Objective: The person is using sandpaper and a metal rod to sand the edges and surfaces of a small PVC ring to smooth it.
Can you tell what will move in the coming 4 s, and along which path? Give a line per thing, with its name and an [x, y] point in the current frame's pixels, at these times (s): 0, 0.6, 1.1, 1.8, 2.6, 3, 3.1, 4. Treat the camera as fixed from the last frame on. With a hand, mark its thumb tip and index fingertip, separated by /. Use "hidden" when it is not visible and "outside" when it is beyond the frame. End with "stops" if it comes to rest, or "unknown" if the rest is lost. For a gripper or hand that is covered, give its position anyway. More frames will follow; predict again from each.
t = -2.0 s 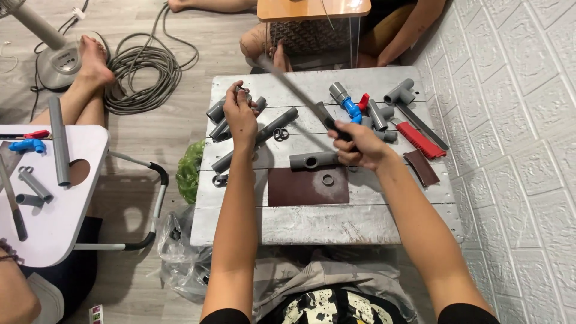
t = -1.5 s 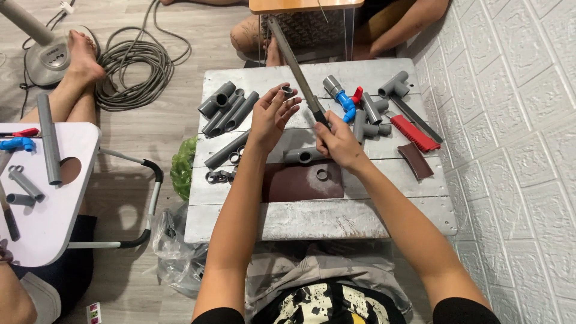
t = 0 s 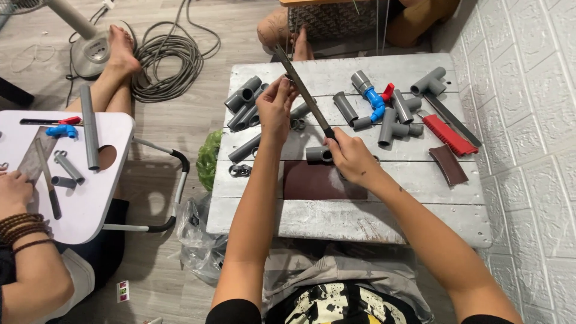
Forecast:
long metal file with black handle: [306, 95] [306, 93] [337, 75] [313, 88] [291, 111] [301, 101] [296, 105] [294, 104]
small gray PVC ring: [289, 78] [289, 79] [298, 82] [303, 82] [261, 79] [281, 79] [273, 78] [273, 79]
left hand: [286, 80]/[288, 75] [285, 80]/[288, 75] [289, 80]/[301, 75] [301, 83]/[306, 78] [256, 79]/[261, 74] [277, 81]/[282, 75] [269, 79]/[274, 75] [270, 80]/[274, 75]
right hand: [330, 139]/[330, 150] [328, 140]/[324, 148] [337, 129]/[336, 126] [329, 140]/[323, 147] [317, 153]/[317, 163] [321, 147]/[321, 157] [319, 149]/[318, 159] [318, 149]/[316, 159]

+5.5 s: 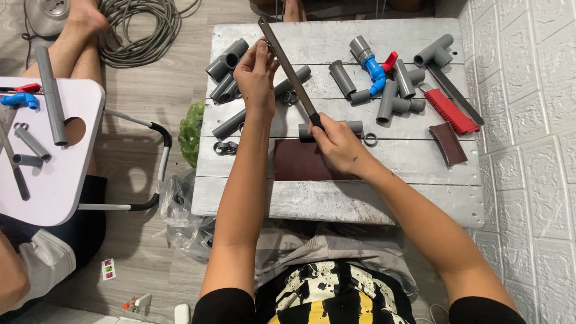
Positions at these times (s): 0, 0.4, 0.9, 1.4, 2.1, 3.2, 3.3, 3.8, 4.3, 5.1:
long metal file with black handle: [291, 74] [292, 72] [310, 58] [304, 61] [314, 55] [299, 65] [293, 73] [292, 72] [293, 73] [304, 64]
small gray PVC ring: [267, 43] [270, 43] [300, 51] [291, 48] [309, 57] [283, 48] [272, 46] [271, 45] [273, 47] [292, 52]
left hand: [263, 44]/[266, 39] [267, 43]/[272, 40] [299, 53]/[304, 49] [288, 50]/[295, 46] [307, 56]/[309, 52] [280, 49]/[286, 45] [268, 46]/[273, 42] [268, 45]/[273, 41] [271, 48]/[277, 43] [290, 53]/[296, 51]
right hand: [314, 127]/[312, 136] [315, 125]/[313, 135] [324, 114]/[318, 121] [319, 119]/[316, 129] [328, 112]/[320, 118] [319, 121]/[315, 129] [317, 127]/[313, 134] [314, 127]/[312, 136] [314, 126]/[312, 135] [318, 119]/[314, 127]

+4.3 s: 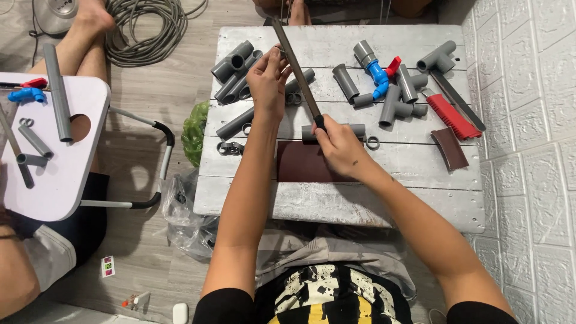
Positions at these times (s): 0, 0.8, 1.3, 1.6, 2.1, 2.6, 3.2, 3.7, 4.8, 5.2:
long metal file with black handle: [298, 75] [309, 67] [305, 70] [311, 67] [308, 68] [303, 70] [294, 75] [299, 70] [305, 60] [304, 63]
small gray PVC ring: [279, 50] [298, 55] [292, 52] [300, 52] [296, 53] [292, 53] [277, 50] [283, 50] [289, 49] [294, 49]
left hand: [277, 50]/[283, 45] [295, 55]/[301, 53] [289, 52]/[298, 50] [298, 55]/[304, 52] [295, 56]/[301, 53] [288, 53]/[293, 49] [273, 50]/[279, 48] [280, 50]/[286, 48] [281, 51]/[291, 43] [288, 53]/[294, 42]
right hand: [318, 128]/[315, 137] [321, 121]/[318, 129] [320, 124]/[316, 131] [324, 119]/[320, 126] [320, 119]/[319, 128] [317, 125]/[314, 132] [313, 130]/[310, 138] [317, 127]/[313, 134] [327, 127]/[321, 127] [327, 128]/[322, 127]

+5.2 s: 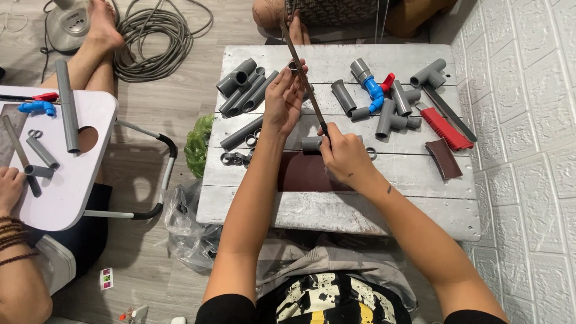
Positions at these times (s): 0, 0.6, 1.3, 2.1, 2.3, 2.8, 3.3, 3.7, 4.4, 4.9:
long metal file with black handle: [304, 79] [312, 70] [315, 81] [311, 83] [313, 83] [320, 82] [320, 81] [315, 80] [324, 78] [309, 85]
small gray PVC ring: [294, 66] [304, 67] [305, 74] [302, 75] [304, 75] [312, 79] [313, 81] [307, 76] [318, 81] [296, 73]
left hand: [289, 70]/[295, 60] [301, 73]/[302, 64] [304, 75]/[303, 72] [298, 73]/[298, 73] [302, 73]/[301, 72] [311, 78]/[310, 77] [313, 80]/[311, 78] [304, 74]/[303, 73] [318, 80]/[316, 79] [295, 71]/[293, 70]
right hand: [325, 139]/[321, 139] [326, 129]/[332, 142] [327, 127]/[326, 143] [324, 129]/[324, 145] [324, 126]/[325, 143] [330, 122]/[331, 139] [328, 122]/[327, 137] [325, 126]/[327, 143] [330, 115]/[331, 131] [321, 130]/[324, 146]

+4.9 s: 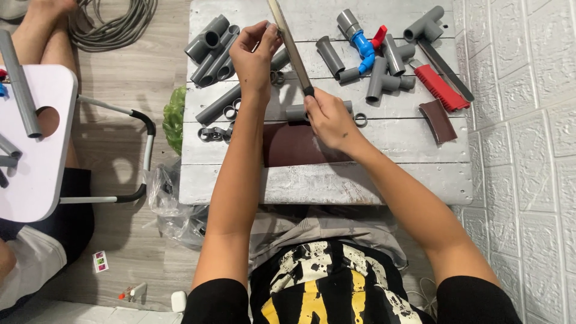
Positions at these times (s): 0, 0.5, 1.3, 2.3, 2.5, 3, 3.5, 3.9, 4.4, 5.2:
long metal file with black handle: [290, 43] [287, 42] [311, 34] [315, 32] [302, 37] [309, 33] [312, 32] [292, 40] [280, 50] [273, 58]
small gray PVC ring: [275, 29] [273, 29] [303, 38] [307, 39] [294, 33] [301, 35] [287, 28] [277, 27] [261, 23] [248, 24]
left hand: [273, 26]/[271, 26] [270, 27]/[269, 25] [306, 38]/[304, 37] [309, 40]/[308, 39] [293, 34]/[292, 33] [302, 36]/[301, 34] [283, 29]/[282, 25] [272, 29]/[272, 25] [260, 28]/[255, 19] [244, 26]/[240, 19]
right hand: [307, 96]/[310, 115] [304, 97]/[306, 113] [319, 78]/[320, 97] [321, 77]/[322, 95] [313, 87]/[312, 106] [315, 81]/[317, 99] [319, 86]/[313, 99] [306, 98]/[303, 112] [301, 106]/[302, 121] [298, 111]/[301, 127]

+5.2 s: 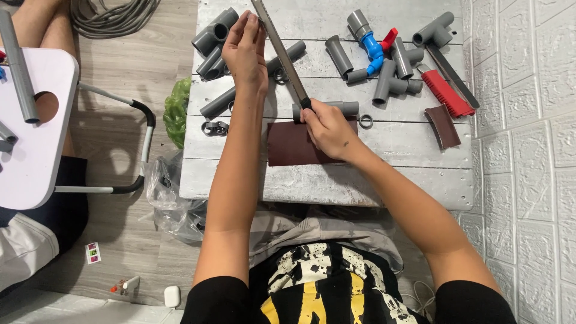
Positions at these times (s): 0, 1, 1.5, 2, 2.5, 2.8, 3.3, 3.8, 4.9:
long metal file with black handle: [282, 54] [295, 46] [289, 51] [286, 43] [274, 56] [287, 43] [281, 48] [281, 46] [328, 27]
small gray PVC ring: [256, 18] [279, 21] [270, 19] [271, 23] [243, 20] [267, 19] [259, 19] [222, 18] [319, 36]
left hand: [253, 20]/[249, 13] [275, 23]/[274, 17] [266, 21]/[264, 16] [266, 20]/[264, 17] [238, 19]/[234, 15] [263, 21]/[260, 15] [254, 20]/[250, 15] [216, 17]/[217, 18] [315, 39]/[316, 32]
right hand: [304, 109]/[306, 125] [309, 101]/[310, 116] [306, 106]/[305, 122] [306, 103]/[307, 119] [302, 113]/[308, 129] [312, 104]/[311, 119] [307, 106]/[311, 122] [313, 106]/[315, 119] [330, 79]/[325, 91]

